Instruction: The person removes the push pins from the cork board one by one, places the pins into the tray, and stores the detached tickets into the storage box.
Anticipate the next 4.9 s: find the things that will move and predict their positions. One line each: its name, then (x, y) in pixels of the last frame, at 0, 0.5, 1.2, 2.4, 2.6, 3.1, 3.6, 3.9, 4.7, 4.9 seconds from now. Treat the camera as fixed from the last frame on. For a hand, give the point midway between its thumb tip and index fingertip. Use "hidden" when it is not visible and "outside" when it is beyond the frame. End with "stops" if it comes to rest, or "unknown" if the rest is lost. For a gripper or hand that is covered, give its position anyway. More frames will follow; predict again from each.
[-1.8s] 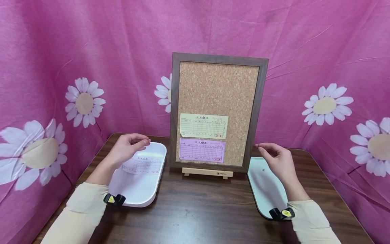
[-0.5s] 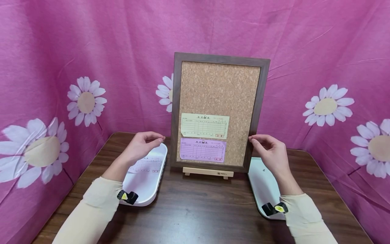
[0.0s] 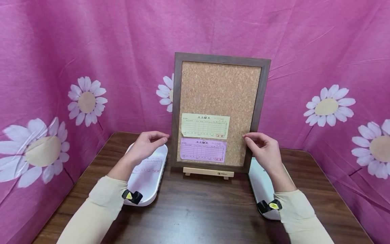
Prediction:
left hand: (170, 139) (175, 138) (181, 139) (185, 136) (186, 136) (186, 133) (188, 131) (189, 131) (192, 126) (192, 125)
right hand: (250, 137) (243, 136) (231, 135) (220, 128) (219, 128) (218, 125) (217, 123) (215, 122) (212, 119) (211, 118)

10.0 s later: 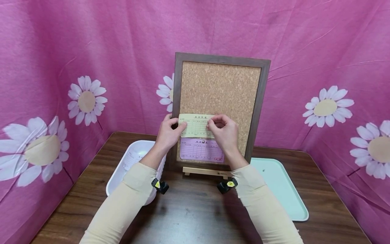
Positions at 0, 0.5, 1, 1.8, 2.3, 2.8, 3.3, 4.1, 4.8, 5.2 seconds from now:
yellow paper ticket: (202, 125) (201, 126) (198, 125) (194, 124) (191, 124) (188, 122) (186, 122) (185, 122) (181, 122) (179, 123)
small metal push pin: (210, 120) (211, 120) (212, 121) (217, 122) (218, 123) (220, 124) (221, 126) (224, 127) (231, 128) (234, 129)
left hand: (189, 124) (187, 124) (184, 123) (180, 122) (177, 121) (174, 120) (172, 121) (171, 120) (166, 121) (164, 122)
right hand: (214, 120) (215, 121) (215, 123) (221, 124) (223, 124) (226, 124) (228, 126) (231, 127) (238, 128) (241, 129)

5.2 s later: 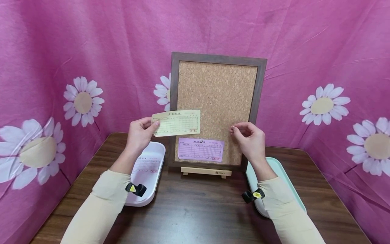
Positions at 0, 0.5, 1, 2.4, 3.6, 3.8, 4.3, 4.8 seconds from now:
yellow paper ticket: (176, 123) (173, 123) (168, 126) (159, 132) (151, 137) (150, 138) (147, 141) (144, 143)
small metal push pin: (232, 128) (235, 131) (238, 133) (254, 141) (262, 150) (262, 151) (263, 156) (263, 161)
left hand: (161, 122) (158, 122) (154, 123) (144, 129) (136, 134) (134, 135) (132, 138) (128, 140)
right hand: (239, 128) (243, 131) (245, 132) (262, 142) (269, 150) (270, 152) (272, 156) (271, 161)

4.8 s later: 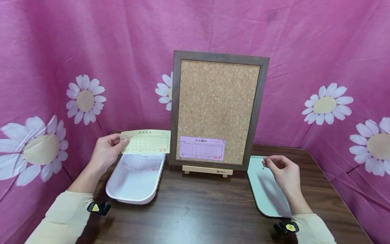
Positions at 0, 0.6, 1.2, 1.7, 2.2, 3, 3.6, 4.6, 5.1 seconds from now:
yellow paper ticket: (146, 142) (140, 145) (138, 150) (137, 153) (136, 157) (137, 164) (139, 164) (141, 169) (141, 169)
small metal push pin: (264, 161) (265, 167) (267, 169) (266, 172) (267, 174) (267, 176) (267, 176) (267, 176) (263, 181)
left hand: (130, 138) (124, 142) (123, 146) (121, 149) (121, 153) (124, 158) (127, 160) (124, 157) (122, 155)
right hand: (272, 161) (273, 166) (275, 168) (274, 170) (275, 173) (275, 177) (275, 176) stops

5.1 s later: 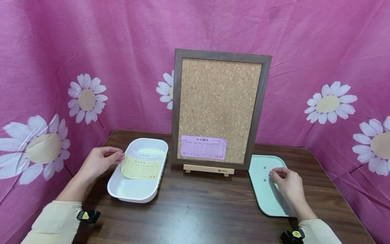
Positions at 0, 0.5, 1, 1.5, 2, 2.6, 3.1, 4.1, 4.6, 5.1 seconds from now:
left hand: (123, 154) (122, 153) (127, 152) (133, 152) (139, 152) (147, 153) (155, 154) (167, 155) (171, 157) (174, 157)
right hand: (278, 173) (282, 167) (282, 164) (278, 161) (275, 158) (271, 157) (264, 156) (253, 154) (245, 153) (239, 153)

